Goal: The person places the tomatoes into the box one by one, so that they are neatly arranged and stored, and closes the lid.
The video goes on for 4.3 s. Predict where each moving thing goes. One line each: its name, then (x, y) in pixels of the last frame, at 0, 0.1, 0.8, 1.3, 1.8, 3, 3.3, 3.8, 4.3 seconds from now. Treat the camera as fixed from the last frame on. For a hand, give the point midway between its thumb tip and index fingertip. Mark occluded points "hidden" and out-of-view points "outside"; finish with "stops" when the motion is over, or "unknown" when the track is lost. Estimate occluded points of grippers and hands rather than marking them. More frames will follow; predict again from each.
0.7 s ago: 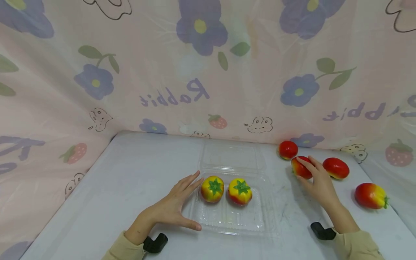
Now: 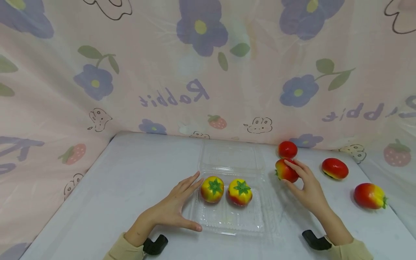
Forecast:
red and yellow tomato: (287, 170) (285, 171) (278, 173) (273, 176) (266, 181) (256, 190) stops
right hand: (287, 172) (285, 173) (279, 175) (274, 177) (268, 182) (259, 189) (260, 191) (263, 189) (271, 180)

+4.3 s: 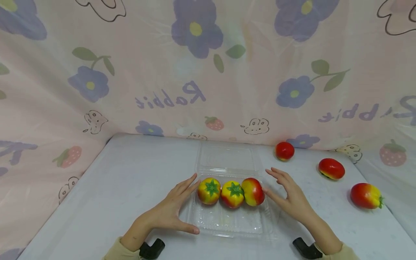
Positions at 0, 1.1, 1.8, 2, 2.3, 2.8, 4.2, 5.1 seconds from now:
right hand: (268, 181) (277, 167) (282, 160) (284, 158) (285, 155) (283, 151) (283, 150) (283, 156)

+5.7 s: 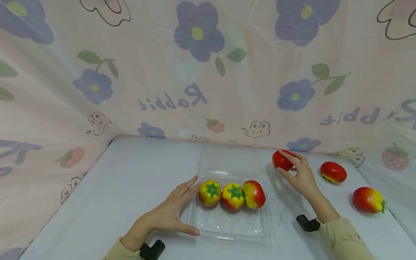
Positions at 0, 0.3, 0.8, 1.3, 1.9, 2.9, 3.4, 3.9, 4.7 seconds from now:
red and yellow tomato: (283, 160) (281, 161) (277, 163) (272, 165) (265, 168) (250, 181) (243, 189) (236, 199) (226, 209)
right hand: (282, 161) (280, 162) (276, 165) (272, 168) (266, 172) (253, 186) (244, 196) (237, 204) (224, 217)

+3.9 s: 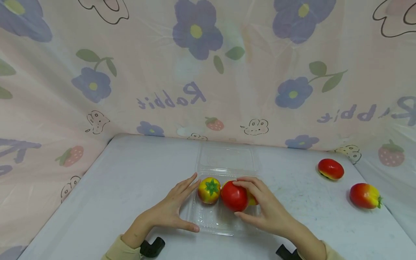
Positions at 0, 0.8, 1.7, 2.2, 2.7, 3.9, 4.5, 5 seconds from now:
red and yellow tomato: (235, 196) (225, 206) (214, 212) (214, 213) (213, 213) stops
right hand: (236, 201) (223, 213) (210, 217) (211, 215) (217, 218) (215, 217) (233, 211) (255, 200)

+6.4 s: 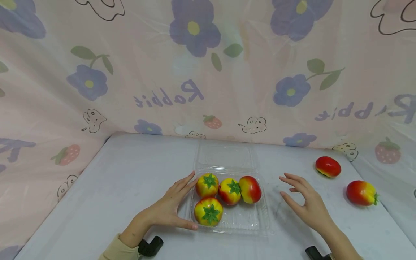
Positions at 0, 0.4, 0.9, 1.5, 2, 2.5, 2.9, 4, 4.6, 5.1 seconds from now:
red and yellow tomato: (361, 193) (361, 193) (361, 193) (361, 193) (361, 193) (359, 191) (360, 191) hidden (350, 190) (342, 184)
right hand: (283, 187) (289, 185) (304, 182) (316, 181) (334, 181) (358, 180) (367, 183) unknown

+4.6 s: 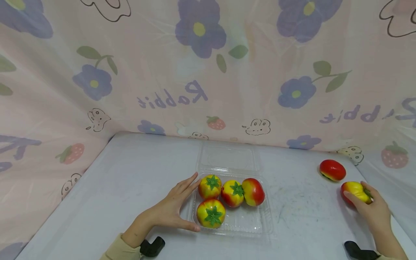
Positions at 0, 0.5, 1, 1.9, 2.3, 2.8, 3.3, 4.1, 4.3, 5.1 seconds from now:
red and yellow tomato: (356, 194) (347, 189) (339, 185) (322, 178) (315, 179) (302, 183) (296, 185) (286, 190) (283, 191) (269, 202)
right hand: (362, 188) (350, 182) (342, 179) (324, 174) (316, 174) (302, 180) (296, 183) (284, 188) (282, 190) (268, 202)

